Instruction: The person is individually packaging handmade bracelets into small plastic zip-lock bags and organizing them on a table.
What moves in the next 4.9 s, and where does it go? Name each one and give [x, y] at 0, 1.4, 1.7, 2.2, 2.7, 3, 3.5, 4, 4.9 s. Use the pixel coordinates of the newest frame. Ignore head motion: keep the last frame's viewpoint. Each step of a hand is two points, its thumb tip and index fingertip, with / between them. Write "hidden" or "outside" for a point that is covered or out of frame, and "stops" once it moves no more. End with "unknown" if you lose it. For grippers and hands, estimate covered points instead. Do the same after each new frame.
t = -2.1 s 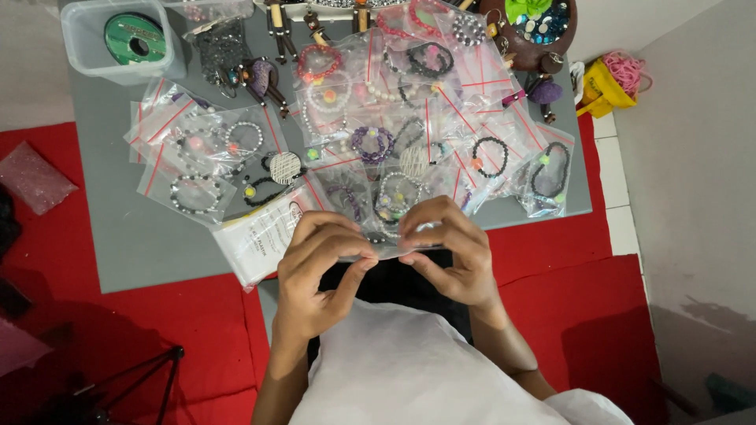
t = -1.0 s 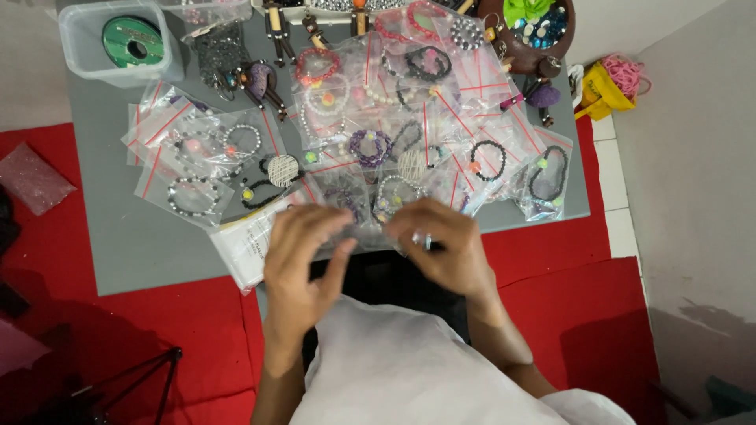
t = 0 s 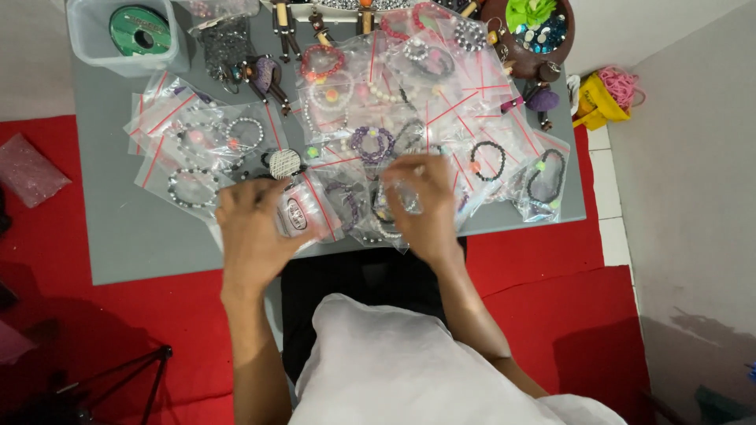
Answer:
stack of empty zip-lock bags: [289, 217] [272, 231] stops
bagged purple bracelet with orange flower: [345, 203] [361, 201] [348, 202] [199, 131] [220, 133] stops
bagged purple double-strand bracelet: [372, 144] [372, 144] [372, 144] [372, 144] [372, 144] [368, 165] [209, 153] [208, 161] [208, 161]
left hand: [317, 232]/[289, 182] [336, 200]/[322, 158] [321, 200]/[325, 190] [135, 134]/[133, 131] [297, 165]/[278, 137] [359, 176]/[348, 123] [173, 145]/[155, 138] [346, 244]/[340, 235] [399, 221]/[359, 183]
right hand: [390, 183]/[382, 177] [382, 199]/[393, 197] [379, 203]/[384, 193] [394, 201]/[391, 201] [396, 179]/[425, 156] [404, 178]/[397, 178] [403, 241]/[403, 207] [415, 209]/[414, 208] [450, 203]/[455, 194]

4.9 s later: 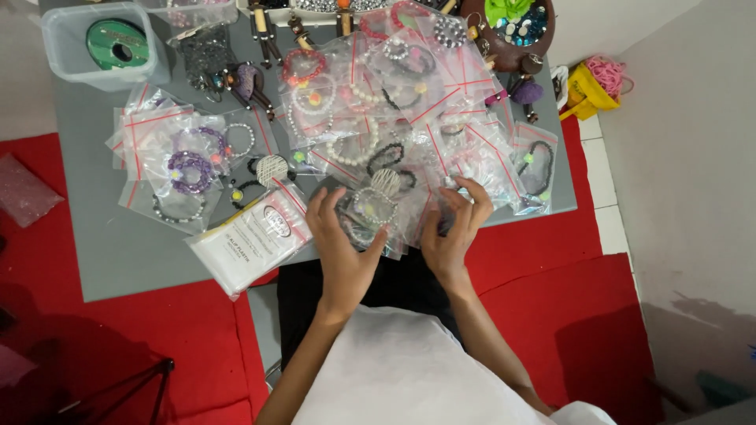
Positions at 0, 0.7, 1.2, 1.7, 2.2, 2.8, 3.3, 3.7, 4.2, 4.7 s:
bagged black bracelet with orange flower: hidden [420, 212] [399, 217] [372, 218] [176, 150] [167, 157] [150, 168] [169, 167] stops
bunch of bagged silver and white bracelets: [367, 213] [377, 214] [368, 209] [331, 209] [125, 168] [105, 170] [91, 193] [92, 195] [82, 195] [82, 195]
bagged black bracelet with striped disc: [385, 182] [385, 182] [385, 182] [400, 178] [395, 179] [395, 179] [395, 179] [399, 186] [408, 195] [385, 224]
left hand: [386, 223]/[343, 186] [375, 216]/[362, 197] [387, 216]/[358, 199] [355, 218]/[325, 199] [150, 158]/[109, 167] [219, 171]/[108, 129] [205, 174]/[121, 162] [203, 182]/[135, 175] [332, 229]/[352, 209] [388, 207]/[378, 194]
right hand: [436, 201]/[440, 192] [419, 215]/[417, 213] [447, 196]/[449, 178] [418, 190]/[416, 164] [417, 192]/[414, 165] [398, 205]/[409, 171] [403, 198]/[406, 175] [419, 190]/[413, 185] [428, 193]/[423, 186] [454, 194]/[460, 183]

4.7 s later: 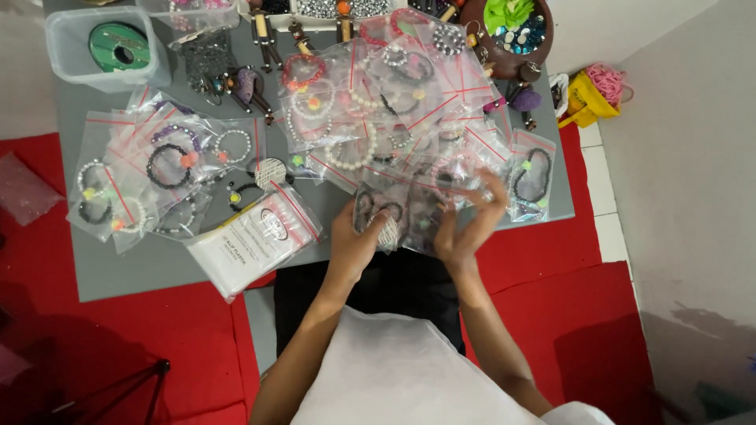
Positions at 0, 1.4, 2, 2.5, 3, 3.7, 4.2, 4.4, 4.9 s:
bagged small silver bead bracelet: [395, 57] [395, 57] [395, 57] [395, 57] [392, 135] [129, 117] stops
bagged black bracelet with striped disc: [384, 228] [365, 221] [154, 170] [169, 174] [188, 187] stops
bagged pale pink bracelet: [443, 195] [355, 205] [120, 155] [134, 152] [147, 163] stops
left hand: [387, 211]/[377, 198] [369, 211]/[338, 181] [142, 164]/[91, 161] [151, 157]/[108, 153] [151, 165]/[109, 160] [159, 189]/[69, 179] [161, 189]/[80, 181] [159, 191]/[77, 183] [153, 193]/[72, 183]
right hand: [452, 199]/[458, 189] [383, 202]/[386, 192] [437, 188]/[436, 181] [431, 123]/[421, 105] [421, 135]/[409, 123] [220, 159]/[161, 135] [379, 145]/[366, 123] [511, 153]/[538, 143] [483, 182]/[533, 179]

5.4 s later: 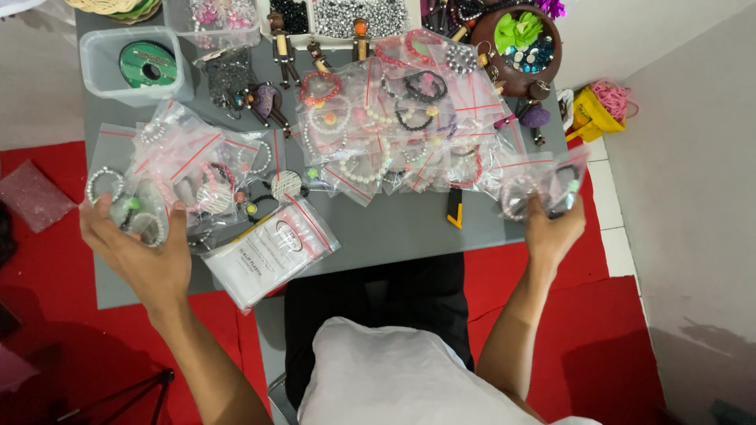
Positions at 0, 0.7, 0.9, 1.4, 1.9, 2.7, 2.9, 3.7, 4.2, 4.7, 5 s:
bagged black bracelet with green flower: [561, 189] [426, 175] [228, 130] [143, 120] [154, 117] stops
bagged red bead bracelet: [463, 165] [463, 165] [463, 165] [463, 165] [463, 165] [463, 165] [468, 166] [521, 190] [508, 189] stops
left hand: [178, 207]/[86, 200] [168, 205]/[139, 196] [166, 201]/[138, 189] [188, 200]/[99, 179] [72, 173]/[62, 150] [183, 187]/[135, 165] [196, 192]/[158, 170] [218, 200]/[199, 180] [218, 202]/[200, 183] [218, 209]/[204, 188] [215, 215]/[197, 199]
right hand: [533, 198]/[550, 187] [400, 174]/[408, 162] [225, 150]/[212, 114] [184, 174]/[168, 140] [214, 138]/[194, 109] [496, 177]/[542, 165] [476, 177]/[510, 176] [546, 198]/[558, 206] [534, 194]/[553, 195] [505, 178]/[530, 166] [363, 188]/[337, 145]

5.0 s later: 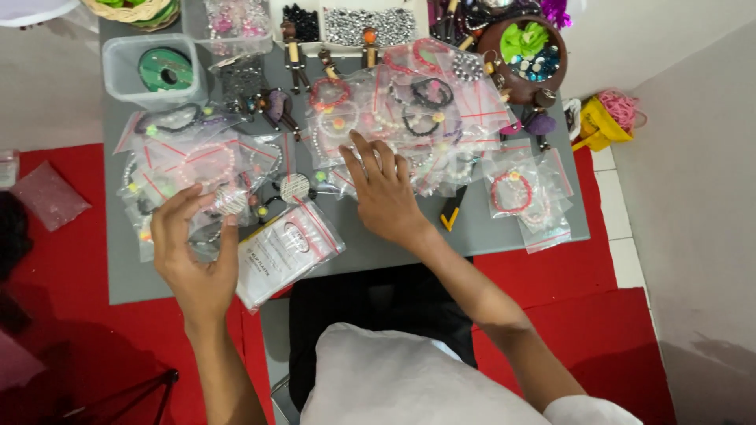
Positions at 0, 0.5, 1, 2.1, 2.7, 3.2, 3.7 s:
bagged white bracelet with orange flower: [338, 120] [340, 136] [378, 174] [530, 174] stops
bagged cream pearl bracelet: [367, 159] [360, 151] [403, 176] [509, 215] stops
bagged dark purple bracelet with green flower: hidden hidden [340, 177] [399, 194] [398, 195] [410, 203] [411, 213]
pile of bagged black and red bracelets: [428, 102] [428, 102] [428, 102] [428, 102] [416, 106] [416, 127] [415, 127]
left hand: [227, 214]/[211, 198] [236, 220]/[226, 201] [335, 214]/[330, 189] [399, 224]/[396, 208] [399, 218]/[371, 154] [409, 224]/[385, 171] [414, 229]/[374, 171]
right hand: [370, 192]/[345, 149] [369, 161]/[364, 160] [421, 174]/[405, 168] [473, 227]/[516, 193] [396, 97]/[420, 56] [401, 125]/[422, 98] [419, 86]/[407, 76]

